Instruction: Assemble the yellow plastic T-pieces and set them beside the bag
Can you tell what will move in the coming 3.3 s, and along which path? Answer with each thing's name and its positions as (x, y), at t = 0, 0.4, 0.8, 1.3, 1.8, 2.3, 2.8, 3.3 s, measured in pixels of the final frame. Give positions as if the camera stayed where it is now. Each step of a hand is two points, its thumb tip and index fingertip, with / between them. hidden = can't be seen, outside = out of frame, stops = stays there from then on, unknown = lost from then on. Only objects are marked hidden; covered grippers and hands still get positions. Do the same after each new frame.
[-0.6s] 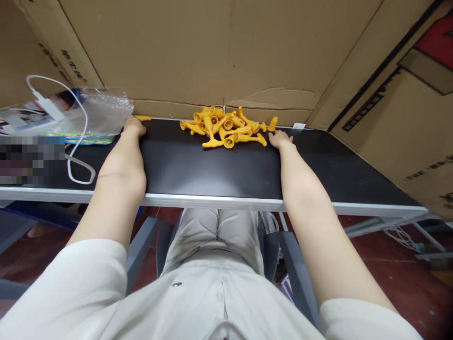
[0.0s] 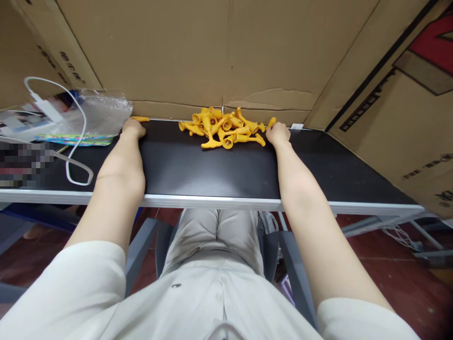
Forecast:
yellow T-handle corkscrew: hidden hidden hidden (221, 108) (204, 108) (206, 110) (210, 114) (211, 116)
yellow plastic sleeve: hidden hidden hidden (242, 108) (226, 114) (222, 114) (224, 114) (225, 112)
left hand: (161, 120)/(152, 124) (171, 121)/(167, 118) (189, 108)/(191, 104) (216, 121)/(218, 104) (206, 117)/(209, 108) (210, 118)/(212, 108) (210, 119)/(213, 112) (214, 121)/(213, 116)
right hand: (270, 129)/(271, 129) (252, 126)/(256, 129) (251, 128)/(256, 125) (250, 110)/(246, 101) (231, 120)/(226, 109) (228, 118)/(221, 110) (231, 112)/(224, 109) (236, 106)/(227, 110)

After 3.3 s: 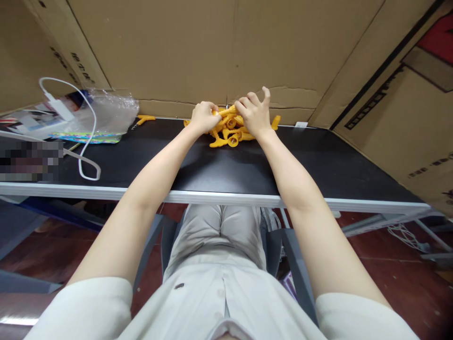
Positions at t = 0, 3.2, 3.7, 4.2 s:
yellow T-handle corkscrew: (216, 114) (153, 120) hidden hidden
yellow plastic sleeve: (230, 110) (284, 124) stops
left hand: (218, 120)/(218, 115) (153, 130)/(149, 123) unknown
right hand: (240, 105)/(232, 108) (278, 135)/(278, 135) (278, 134)/(278, 133) (264, 131)/(263, 129)

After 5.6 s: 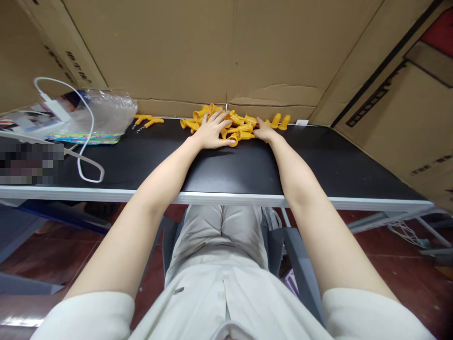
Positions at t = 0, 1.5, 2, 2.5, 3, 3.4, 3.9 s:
yellow T-handle corkscrew: hidden hidden (243, 110) (246, 95) (209, 104) (218, 114) (213, 110)
yellow plastic sleeve: hidden hidden (225, 103) (219, 98) (223, 94) (227, 116) (229, 111)
left hand: (237, 143)/(234, 123) (226, 136)/(228, 124) (226, 114)/(225, 112) (231, 106)/(231, 104) (215, 106)/(217, 104) (218, 113)/(225, 117) (222, 118)/(220, 115)

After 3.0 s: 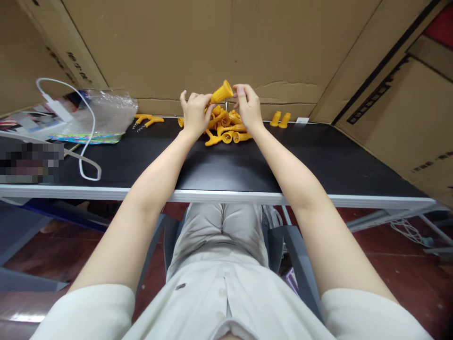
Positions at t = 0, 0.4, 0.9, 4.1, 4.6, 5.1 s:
yellow T-handle corkscrew: (208, 102) (217, 112) (212, 109) (149, 117) stops
yellow plastic sleeve: (222, 93) (226, 114) (229, 110) (268, 117) (268, 117) hidden
left hand: (214, 104)/(216, 102) (217, 112)/(224, 116) (221, 116)/(219, 113) (177, 112)/(176, 122) (169, 117)/(160, 126) (177, 120)/(171, 133)
right hand: (231, 85)/(225, 90) (221, 117)/(222, 114) (229, 102)/(227, 107) (265, 130)/(265, 126) (265, 130)/(264, 126) (258, 121)/(256, 114)

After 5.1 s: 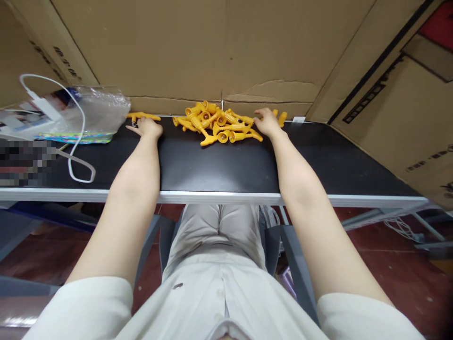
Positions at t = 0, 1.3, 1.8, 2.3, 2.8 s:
yellow T-handle corkscrew: hidden (198, 98) (209, 115) (205, 112) (201, 113)
yellow plastic sleeve: hidden (221, 102) (226, 109) (223, 114) (228, 110)
left hand: (172, 119)/(167, 133) (205, 108)/(206, 96) (213, 118)/(208, 125) (211, 118)/(203, 120) (207, 110)/(204, 109)
right hand: (255, 120)/(253, 113) (225, 106)/(220, 97) (233, 103)/(225, 103) (224, 116)/(219, 109) (231, 109)/(224, 102)

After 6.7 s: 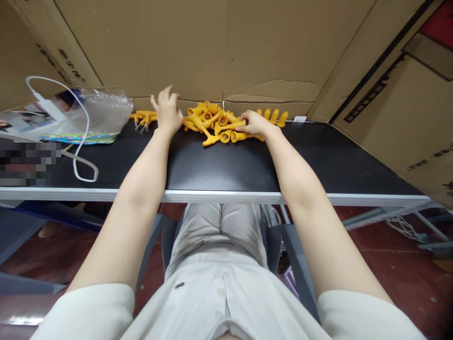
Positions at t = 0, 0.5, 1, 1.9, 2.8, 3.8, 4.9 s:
yellow T-handle corkscrew: hidden (212, 104) (222, 92) (209, 105) (215, 122) (208, 117) (179, 97)
yellow plastic sleeve: hidden (234, 102) (242, 95) (231, 107) (233, 110) (224, 110) (258, 117)
left hand: (185, 104)/(182, 98) (213, 116)/(214, 103) (219, 118)/(219, 104) (215, 112)/(214, 101) (226, 116)/(219, 128) (216, 104)/(212, 116) (196, 90)/(191, 90)
right hand: (232, 131)/(237, 123) (235, 106)/(232, 100) (241, 98)/(241, 91) (229, 110)/(228, 104) (238, 102)/(230, 102) (228, 105)/(221, 107) (257, 118)/(259, 117)

